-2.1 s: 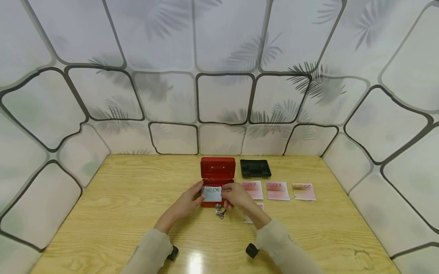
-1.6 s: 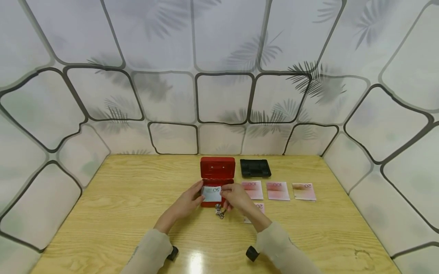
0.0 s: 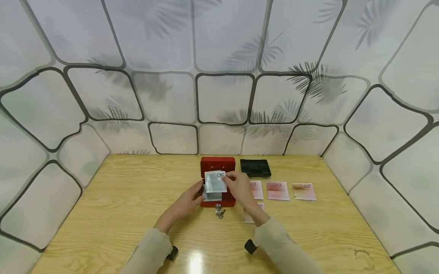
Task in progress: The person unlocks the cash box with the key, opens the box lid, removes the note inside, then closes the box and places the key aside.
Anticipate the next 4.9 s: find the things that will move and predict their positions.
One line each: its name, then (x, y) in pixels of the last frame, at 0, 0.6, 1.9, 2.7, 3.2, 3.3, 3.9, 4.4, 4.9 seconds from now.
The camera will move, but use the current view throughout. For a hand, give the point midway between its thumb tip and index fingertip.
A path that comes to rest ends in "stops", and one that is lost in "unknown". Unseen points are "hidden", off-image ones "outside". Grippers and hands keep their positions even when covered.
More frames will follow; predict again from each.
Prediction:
folded green 50 banknote: (215, 181) (233, 176) (314, 199) (287, 212) (282, 212) stops
right hand: (221, 178) (240, 172) (321, 197) (293, 210) (289, 212) (288, 211) (288, 209) (278, 197) (243, 189)

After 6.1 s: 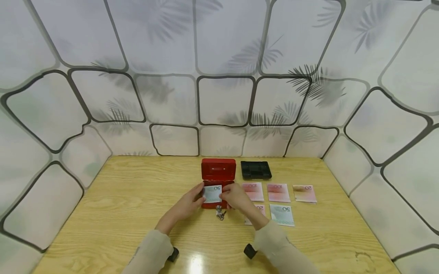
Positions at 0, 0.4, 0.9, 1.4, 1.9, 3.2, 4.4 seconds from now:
folded green 50 banknote: (213, 194) (211, 193) (211, 191) (215, 189) (218, 186) (276, 179) (326, 200)
right hand: (220, 195) (216, 194) (215, 195) (220, 191) (224, 188) (282, 184) (334, 205)

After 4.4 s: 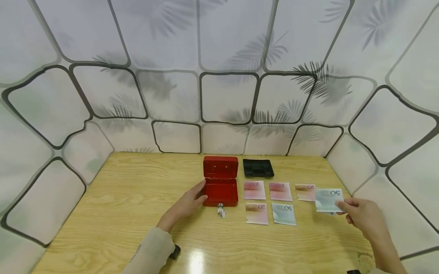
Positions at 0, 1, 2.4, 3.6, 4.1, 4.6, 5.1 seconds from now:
folded green 50 banknote: (329, 200) (314, 216) stops
left hand: (206, 187) (206, 187) (200, 185) (142, 206) (137, 212) (139, 214) (143, 213)
right hand: (337, 205) (319, 219) (322, 206) (332, 201) (331, 210) (332, 213) (330, 209)

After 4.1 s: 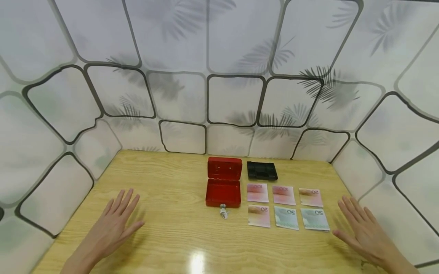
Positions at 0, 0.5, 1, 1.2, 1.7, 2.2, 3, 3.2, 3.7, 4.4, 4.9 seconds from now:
black plastic coin tray: (262, 170) (262, 170) (262, 170) (262, 170) (262, 170) (262, 170) (262, 170) (261, 172) (264, 169) (247, 188) (229, 188)
left hand: (142, 208) (144, 210) (148, 209) (155, 206) (180, 195) (200, 188) (209, 188) stops
right hand: (334, 215) (335, 219) (333, 214) (327, 205) (298, 184) (278, 172) (271, 172) (272, 174) (276, 172) (260, 189) (242, 188)

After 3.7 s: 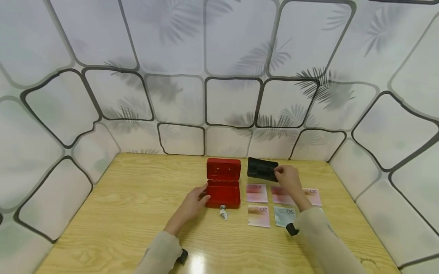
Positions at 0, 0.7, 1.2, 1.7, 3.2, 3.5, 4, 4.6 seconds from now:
black plastic coin tray: (263, 170) (247, 189) (228, 189) (223, 191) stops
left hand: (209, 189) (209, 189) (209, 189) (208, 188) (206, 179) (206, 163) (209, 159) (211, 173)
right hand: (275, 172) (259, 190) (241, 189) (236, 190) (238, 181) (243, 166) (238, 161) (237, 174)

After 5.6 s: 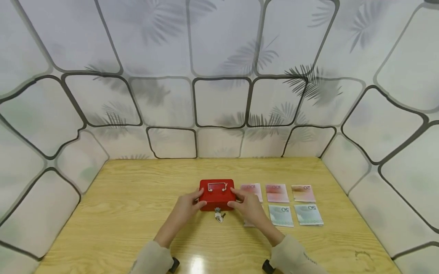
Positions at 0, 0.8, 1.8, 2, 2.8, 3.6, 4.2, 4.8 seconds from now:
right hand: (229, 195) (219, 217) (218, 220) (217, 220) (218, 220) (217, 215) (216, 216) (221, 214)

